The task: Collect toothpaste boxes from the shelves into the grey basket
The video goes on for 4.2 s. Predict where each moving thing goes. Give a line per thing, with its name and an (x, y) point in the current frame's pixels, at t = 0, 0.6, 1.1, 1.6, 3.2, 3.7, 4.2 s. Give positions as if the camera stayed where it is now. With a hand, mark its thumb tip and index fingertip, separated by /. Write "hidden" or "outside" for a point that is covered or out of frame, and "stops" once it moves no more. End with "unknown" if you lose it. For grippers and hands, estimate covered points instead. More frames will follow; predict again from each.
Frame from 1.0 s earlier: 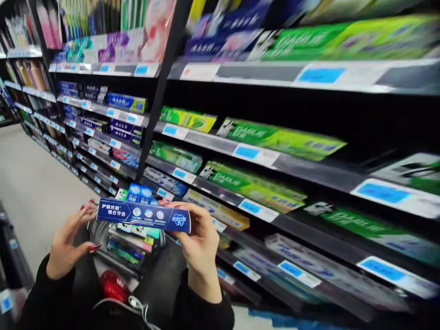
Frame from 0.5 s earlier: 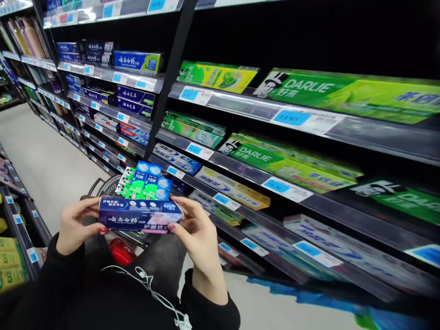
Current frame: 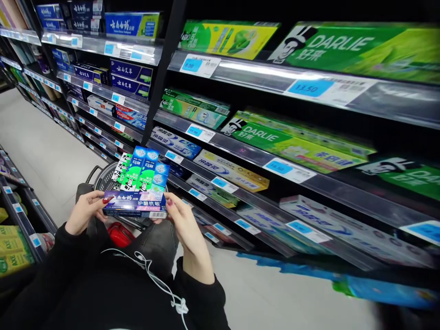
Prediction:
dark blue toothpaste box: (135, 204) (134, 201) (144, 182) (148, 152) stops
dark blue toothpaste box: hidden hidden hidden hidden hidden outside (227, 101)
left hand: (111, 198)/(108, 198) (113, 196)/(111, 192) (126, 179)/(123, 173) (133, 150)/(131, 150) outside unknown
right hand: (162, 198)/(154, 197) (154, 210)/(152, 192) (159, 183)/(160, 175) (158, 152)/(160, 154) (174, 214)/(176, 208) (166, 220)/(172, 215) (166, 221)/(172, 217)

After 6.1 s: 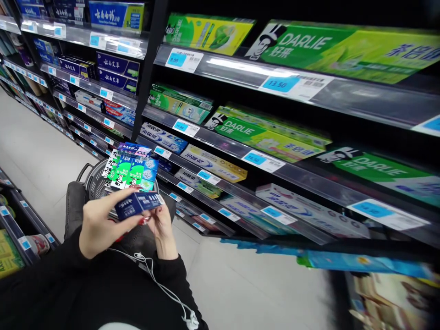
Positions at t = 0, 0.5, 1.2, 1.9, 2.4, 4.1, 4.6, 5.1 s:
dark blue toothpaste box: (138, 204) (132, 204) (132, 209) (132, 164) (132, 162) (133, 156) stops
dark blue toothpaste box: hidden hidden hidden hidden hidden outside hidden (121, 185)
left hand: (140, 213)/(136, 188) (115, 189)/(111, 196) (111, 192)/(115, 186) (116, 160)/(113, 156) (119, 157)/(114, 153) outside unknown
right hand: (157, 205)/(149, 193) (154, 202)/(150, 207) (155, 216)/(153, 203) (146, 168)/(148, 167) (148, 164)/(150, 169) unknown

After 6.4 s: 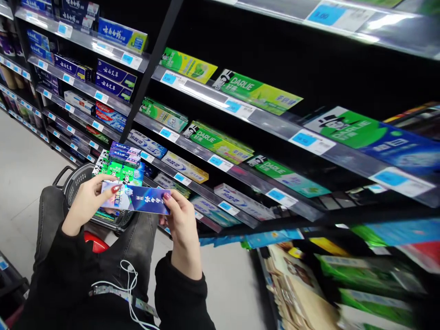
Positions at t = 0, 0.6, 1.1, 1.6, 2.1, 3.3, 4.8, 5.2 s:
dark blue toothpaste box: (136, 198) (141, 199) (149, 207) (148, 206) (135, 206) (119, 175) (116, 168) (116, 168)
left hand: (118, 188)/(118, 181) (121, 204)/(114, 182) (139, 224)/(140, 201) (149, 216)/(154, 195) (123, 200)/(125, 182) (106, 166)/(105, 164) outside outside
right hand: (163, 193)/(158, 198) (167, 215)/(168, 197) (172, 203)/(161, 188) unknown

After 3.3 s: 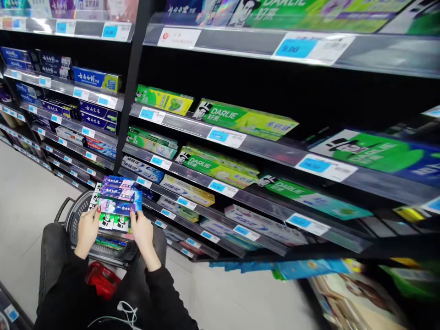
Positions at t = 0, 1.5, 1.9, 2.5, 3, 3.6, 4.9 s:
dark blue toothpaste box: hidden (175, 13) outside (170, 211) (135, 329) outside (113, 302)
left hand: (97, 210)/(97, 205) (180, 21)/outside outside (126, 209)/(140, 192) (112, 293)/(117, 275) outside/(101, 314) (85, 275)/(83, 247)

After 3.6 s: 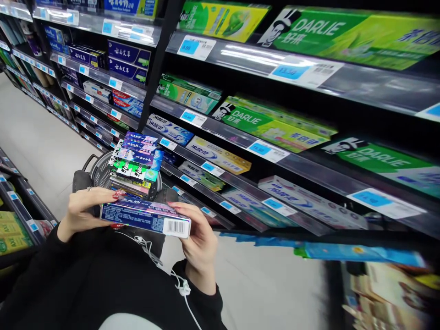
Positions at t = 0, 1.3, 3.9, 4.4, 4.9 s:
dark blue toothpaste box: (145, 218) (129, 194) hidden hidden (134, 167)
dark blue toothpaste box: hidden hidden outside hidden (125, 53)
left hand: (118, 220)/(119, 198) (108, 190)/(106, 174) outside unknown
right hand: (172, 223)/(173, 209) (147, 207)/(151, 196) unknown

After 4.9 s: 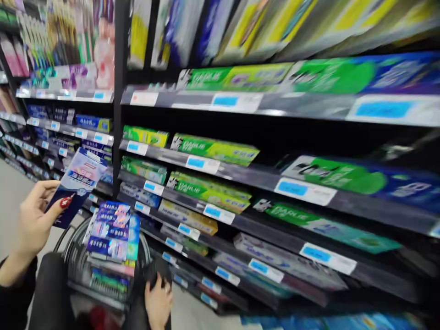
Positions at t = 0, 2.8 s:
dark blue toothpaste box: (76, 187) (135, 94)
left hand: (67, 195)/(61, 185) (71, 276)/(72, 256)
right hand: (150, 277)/(149, 269) (141, 97)/(140, 102)

